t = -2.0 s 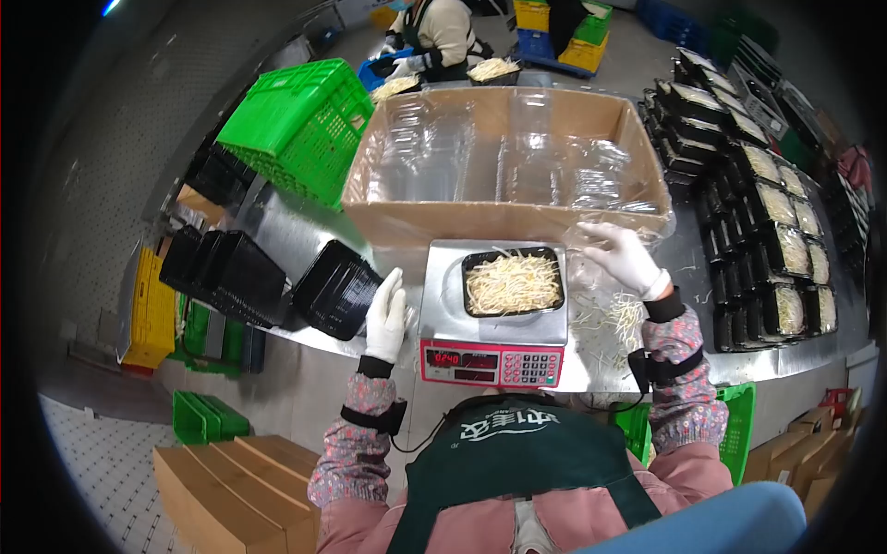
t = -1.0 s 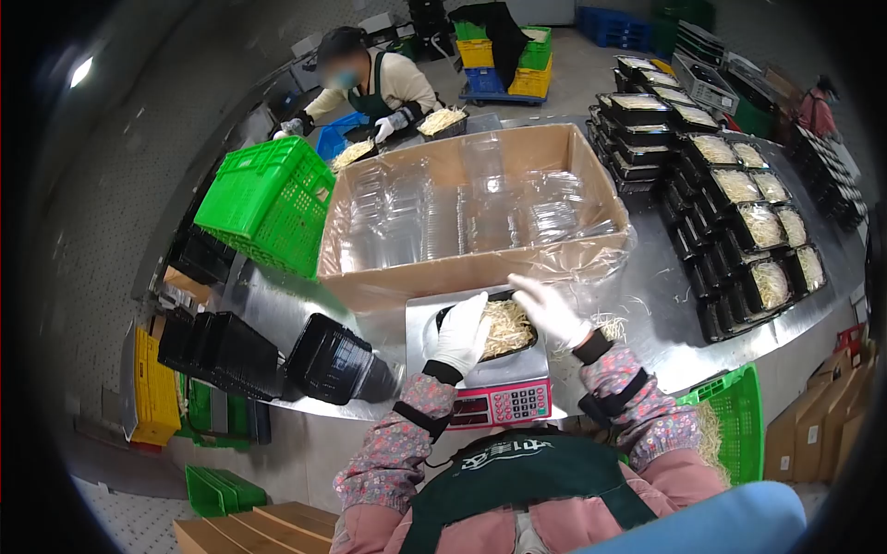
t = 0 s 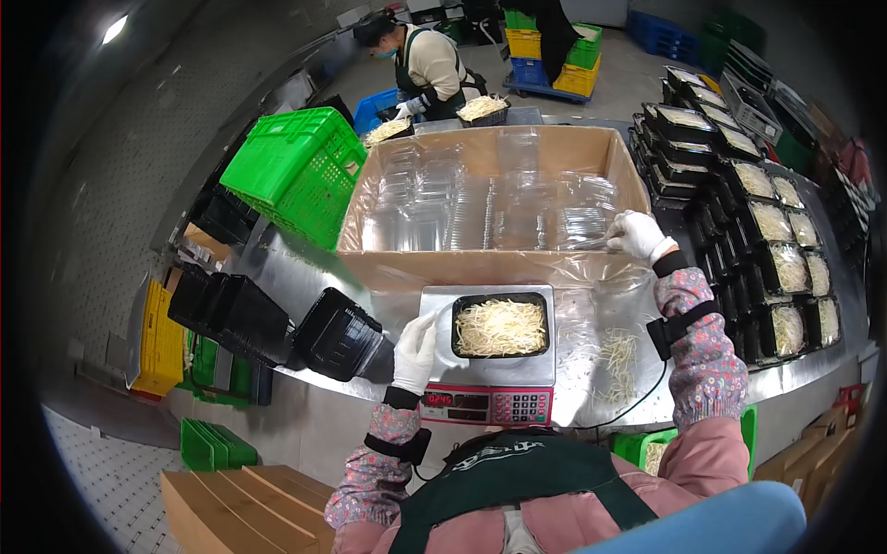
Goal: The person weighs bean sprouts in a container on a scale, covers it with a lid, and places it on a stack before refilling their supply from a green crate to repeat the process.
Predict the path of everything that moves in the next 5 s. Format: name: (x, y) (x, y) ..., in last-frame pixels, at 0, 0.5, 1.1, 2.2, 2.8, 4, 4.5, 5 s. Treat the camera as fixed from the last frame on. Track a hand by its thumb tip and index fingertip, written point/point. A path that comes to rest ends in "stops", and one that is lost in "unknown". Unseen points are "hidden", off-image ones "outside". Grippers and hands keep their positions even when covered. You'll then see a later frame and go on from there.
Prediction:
black tray of bean sprouts: (500, 327) (500, 327) (502, 327) (496, 331) (497, 345) (799, 324) stops
clear plastic lid: (588, 229) (502, 328) (502, 325) (496, 329) (502, 346) (802, 320) stops
black plastic tray: (333, 334) (333, 334) (333, 334) (333, 334) (333, 334) (348, 326) (332, 332) (371, 256)
left hand: (432, 331)/(432, 316) (420, 299)/(458, 299) (456, 304)/(452, 291) (453, 349)/(454, 359) (474, 354)/(488, 372) (372, 317)/(344, 301) (326, 358)/(326, 345) (373, 295)/(362, 299)
right hand: (613, 245)/(613, 237) (561, 364)/(549, 344) (534, 301)/(542, 294) (538, 332)/(553, 335) (487, 321)/(495, 306) (782, 374)/(786, 373) (712, 349)/(719, 338) (706, 435)/(711, 423)

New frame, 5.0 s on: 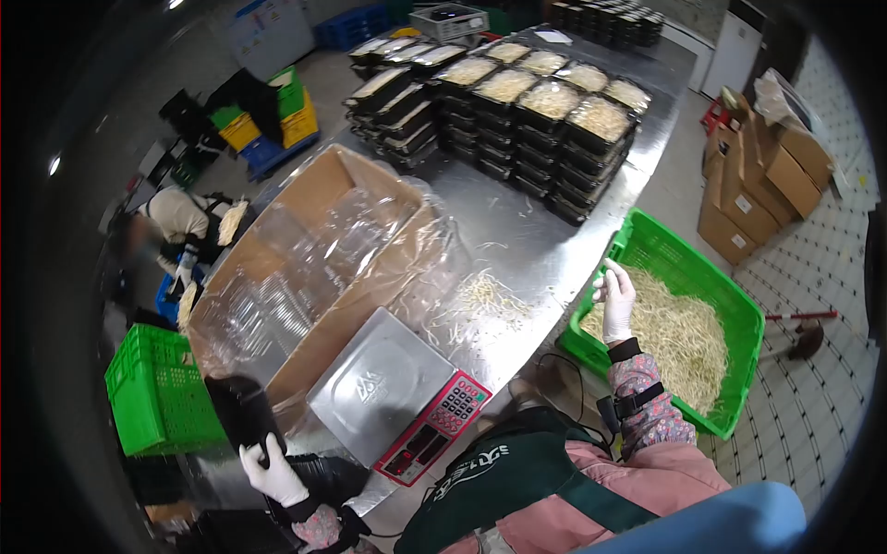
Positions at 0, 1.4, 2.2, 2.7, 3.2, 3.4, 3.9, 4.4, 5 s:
black plastic tray: (245, 414) (501, 277) stops
left hand: (269, 441)/(266, 451) (640, 304)/(638, 281) (640, 288)/(638, 266) (626, 318)/(622, 317) (618, 360)/(619, 334) (614, 361)/(622, 323) (609, 324)/(608, 323) (615, 328)/(617, 329) (509, 251)/(492, 238)
right hand: (609, 272)/(604, 261) (619, 348)/(624, 332) (657, 287)/(662, 276) (650, 331)/(642, 322) (635, 368)/(636, 334) (638, 361)/(634, 326) (665, 314)/(660, 300) (659, 309)/(658, 294) (617, 345)/(623, 300)

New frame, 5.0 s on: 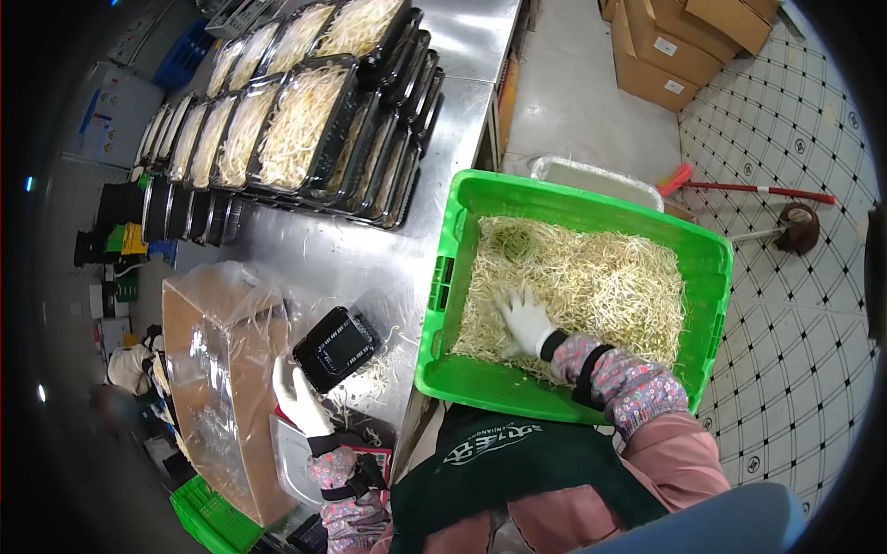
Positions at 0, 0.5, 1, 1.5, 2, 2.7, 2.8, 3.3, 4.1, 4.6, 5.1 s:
black plastic tray: (335, 348) (334, 346) (551, 317) (594, 331) (532, 369) (290, 490) (288, 489) (292, 468) (288, 461) stops
handful of bean sprouts: hidden (515, 288) (592, 331) (601, 342) (526, 379) (290, 490) (287, 489) (287, 480) (287, 466) stops
left hand: (297, 371)/(280, 359) (321, 386)/(314, 375) (517, 342)/(524, 302) (546, 358)/(543, 321) (492, 408)/(480, 374) (306, 514)/(285, 519) (307, 497)/(273, 505) (293, 475)/(289, 469) (331, 457)/(321, 441) (488, 369)/(487, 360) (485, 365)/(484, 358)
right hand: (509, 353)/(500, 294) (520, 310)/(528, 276) (613, 365)/(590, 312) (656, 354)/(655, 316) (532, 425)/(512, 388) (295, 487)/(274, 465) (278, 487)/(256, 468) (288, 482)/(275, 464) (525, 377)/(533, 331) (554, 314)/(558, 276) (494, 352)/(487, 304)

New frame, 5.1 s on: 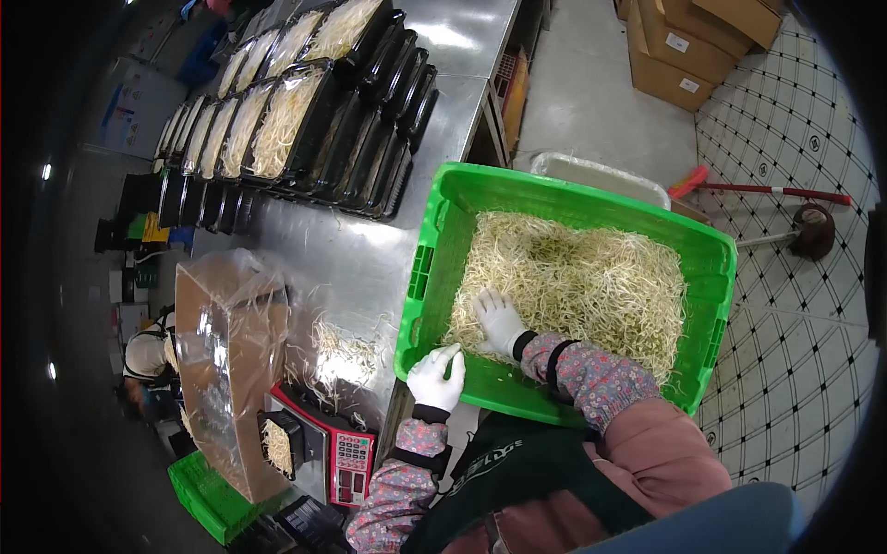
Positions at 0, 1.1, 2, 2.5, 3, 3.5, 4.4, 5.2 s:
left hand: (460, 356)/(458, 348) (472, 360)/(465, 314) (473, 360)/(483, 323) (471, 357)/(482, 328) (500, 311)/(495, 284) (490, 367)/(510, 349) (480, 314)/(486, 300) (500, 300)/(499, 281)
right hand: (482, 346)/(476, 297) (491, 352)/(475, 308) (527, 352)/(525, 314) (523, 327)/(520, 318) (538, 293)/(534, 284) (564, 353)/(546, 330) (553, 258)/(546, 242) (573, 257)/(569, 251)

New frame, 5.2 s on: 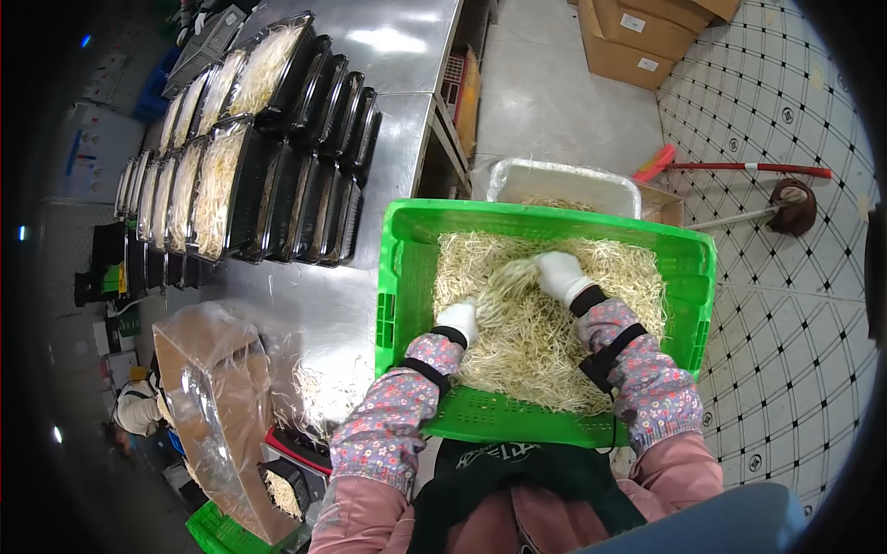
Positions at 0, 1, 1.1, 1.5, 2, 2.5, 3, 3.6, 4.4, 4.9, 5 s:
handful of bean sprouts: hidden hidden hidden (492, 321) (286, 435) (263, 485) (254, 474) (251, 412) (266, 481) (266, 423) (268, 416)
left hand: (473, 324)/(470, 305) (412, 459)/(402, 442) (407, 470)/(396, 455) (374, 501)/(363, 492) (283, 539)/(272, 532) (280, 506)/(266, 500) (281, 501)/(270, 495) outside (281, 503)/(267, 497) (271, 534)/(259, 530) (272, 537)/(259, 536)
right hand: (542, 275)/(537, 268) (472, 356)/(464, 324) (474, 363)/(474, 331) (483, 341)/(485, 314) (304, 455)/(286, 426) (293, 504)/(269, 499) (264, 479)/(262, 474) (266, 422)/(258, 410) (270, 481)/(269, 477) (270, 425)/(262, 414) (273, 418)/(265, 408)

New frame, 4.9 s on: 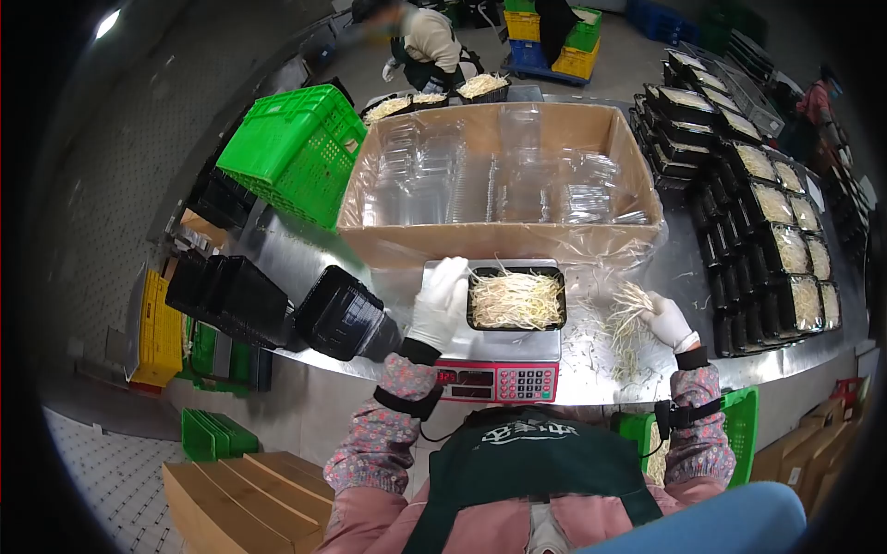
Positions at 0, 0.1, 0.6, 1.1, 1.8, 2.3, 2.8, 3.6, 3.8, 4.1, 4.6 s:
handful of bean sprouts: (633, 302) (636, 303) (605, 299) (623, 299) (619, 294) (645, 301) (670, 290) (718, 307) (737, 297) (643, 342) (622, 306)
black plastic tray: (337, 313) (337, 313) (337, 313) (337, 313) (337, 313) (337, 313) (337, 312) (340, 252) (570, 282) (637, 331) (624, 302)
left hand: (465, 286)/(462, 263) (453, 285)/(435, 254) (544, 308)/(531, 276) (493, 291)/(472, 265) (541, 300)/(534, 265) (540, 306)/(535, 275) (333, 335)/(322, 332) (344, 302)/(346, 292) (559, 334)/(576, 335) (626, 370)/(638, 363) (600, 323)/(606, 293)
right hand: (642, 313)/(640, 298) (645, 314)/(645, 301) (612, 310)/(612, 293) (624, 309)/(622, 294) (615, 307)/(613, 290) (640, 316)/(638, 300) (658, 308)/(657, 298) (709, 318)/(707, 309) (727, 304)/(728, 292) (655, 359)/(658, 323) (657, 302)/(659, 287)

